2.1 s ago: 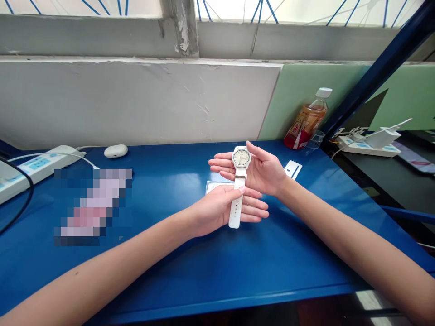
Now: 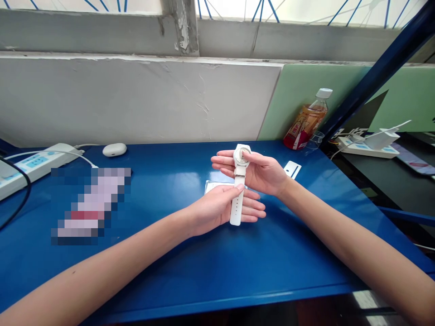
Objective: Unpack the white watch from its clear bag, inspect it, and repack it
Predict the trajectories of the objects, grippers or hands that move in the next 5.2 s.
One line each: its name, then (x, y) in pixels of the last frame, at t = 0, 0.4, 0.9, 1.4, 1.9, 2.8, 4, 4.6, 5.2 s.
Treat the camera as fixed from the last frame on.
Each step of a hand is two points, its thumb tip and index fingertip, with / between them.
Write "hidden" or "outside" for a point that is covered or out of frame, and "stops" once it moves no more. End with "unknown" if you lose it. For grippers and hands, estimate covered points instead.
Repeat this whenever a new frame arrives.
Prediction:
left hand: (245, 185)/(261, 199) (244, 184)/(262, 200) (243, 185)/(260, 200) (242, 185)/(262, 199) (242, 185)/(261, 200) (243, 183)/(256, 192) (255, 192)/(263, 197) (250, 193)/(261, 195) (248, 189)/(261, 195)
right hand: (240, 153)/(220, 154) (242, 150)/(218, 155) (248, 140)/(218, 156) (251, 138)/(219, 156) (253, 138)/(219, 156) (245, 151)/(221, 155) (237, 155)/(229, 153) (233, 162)/(219, 152) (249, 138)/(222, 150)

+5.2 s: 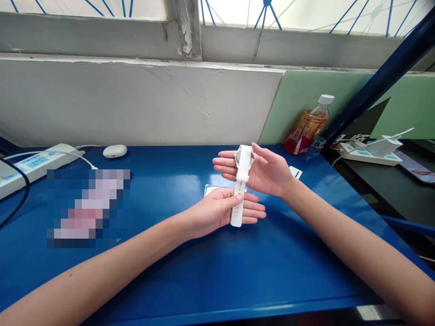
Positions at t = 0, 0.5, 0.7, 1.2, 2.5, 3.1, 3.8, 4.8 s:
white wristwatch: (243, 173) (243, 173) (241, 173) (242, 173) (252, 156) (242, 176) (248, 182) (231, 159)
left hand: (249, 195)/(261, 202) (247, 192)/(260, 200) (248, 194)/(261, 200) (248, 194)/(263, 201) (235, 169)/(248, 177) (253, 188)/(254, 189) (258, 192)/(261, 206) (223, 175)/(227, 178)
right hand: (250, 143)/(222, 155) (263, 133)/(223, 153) (263, 132)/(222, 153) (263, 133)/(222, 155) (267, 128)/(257, 133) (238, 153)/(226, 159) (264, 127)/(224, 143) (258, 162)/(249, 159)

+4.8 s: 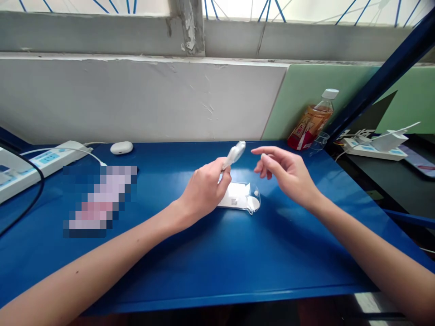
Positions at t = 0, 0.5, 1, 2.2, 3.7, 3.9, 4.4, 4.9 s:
white wristwatch: (235, 155) (248, 183) (251, 182) (250, 191) (240, 191) (239, 192) hidden hidden
left hand: (227, 170)/(230, 173) (235, 184)/(240, 177) (241, 209)/(238, 181) (237, 206)/(232, 186) (238, 208)/(233, 184) stops
right hand: (261, 157)/(252, 155) (254, 184)/(249, 174) (263, 175)/(255, 172) (259, 195)/(250, 190) (256, 197)/(246, 195) (257, 199)/(241, 197) (264, 189)/(250, 188) (262, 194)/(247, 193)

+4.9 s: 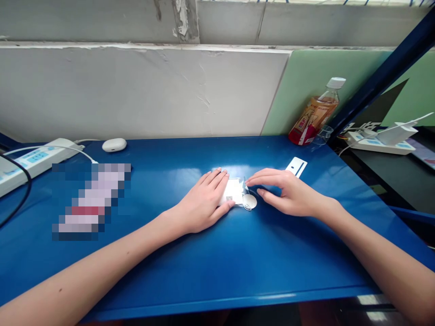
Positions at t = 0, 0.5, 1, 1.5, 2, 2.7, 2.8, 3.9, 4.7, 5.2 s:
white wristwatch: hidden hidden hidden hidden hidden hidden hidden (248, 199) (240, 192) (239, 191)
clear plastic bag with white insert: (231, 192) (231, 192) (231, 193) (231, 192) (231, 191) (235, 196) (236, 191) (251, 205) (242, 197) (240, 197)
left hand: (236, 204)/(230, 178) (236, 204)/(230, 178) (235, 203)/(231, 179) (235, 204)/(232, 180) (238, 206)/(233, 179) (239, 211)/(239, 180) (236, 207)/(238, 175) (242, 237)/(244, 181) (236, 217)/(237, 176) (238, 221)/(234, 177)
right hand: (262, 191)/(246, 190) (259, 198)/(240, 193) (257, 213)/(236, 194) (249, 223)/(234, 194) (248, 203)/(235, 183) (256, 190)/(247, 189) (258, 189)/(250, 186) (253, 176)/(247, 178) (252, 216)/(243, 176) (251, 220)/(241, 173)

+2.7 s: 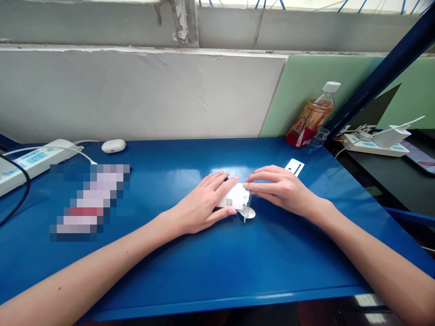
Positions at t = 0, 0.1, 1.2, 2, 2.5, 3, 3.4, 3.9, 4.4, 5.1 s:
white wristwatch: hidden hidden (246, 200) (238, 193) stops
clear plastic bag with white insert: (233, 197) (234, 192) (249, 205) (240, 198) stops
left hand: (236, 212)/(238, 181) (234, 208)/(236, 176) (240, 238)/(242, 182) (234, 218)/(235, 178) stops
right hand: (253, 191)/(245, 190) (255, 190)/(248, 188) (251, 177)/(245, 179) (250, 216)/(241, 177) (249, 221)/(239, 175) (248, 222)/(241, 174) stops

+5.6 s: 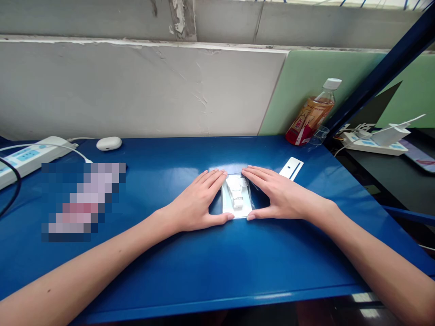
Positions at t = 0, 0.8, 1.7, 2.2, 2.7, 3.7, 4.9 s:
clear plastic bag with white insert: (237, 197) (237, 197) (237, 197) (233, 191) (230, 188) stops
left hand: (233, 218)/(230, 176) (234, 218)/(229, 176) (233, 218)/(231, 175) (223, 200)/(227, 174) (229, 204)/(226, 176) (226, 206)/(220, 174) (224, 202)/(225, 175)
right hand: (248, 219)/(242, 172) (249, 218)/(241, 172) (250, 216)/(240, 172) (249, 195)/(243, 173) (250, 197)/(242, 174) (250, 201)/(245, 172) (250, 203)/(241, 173)

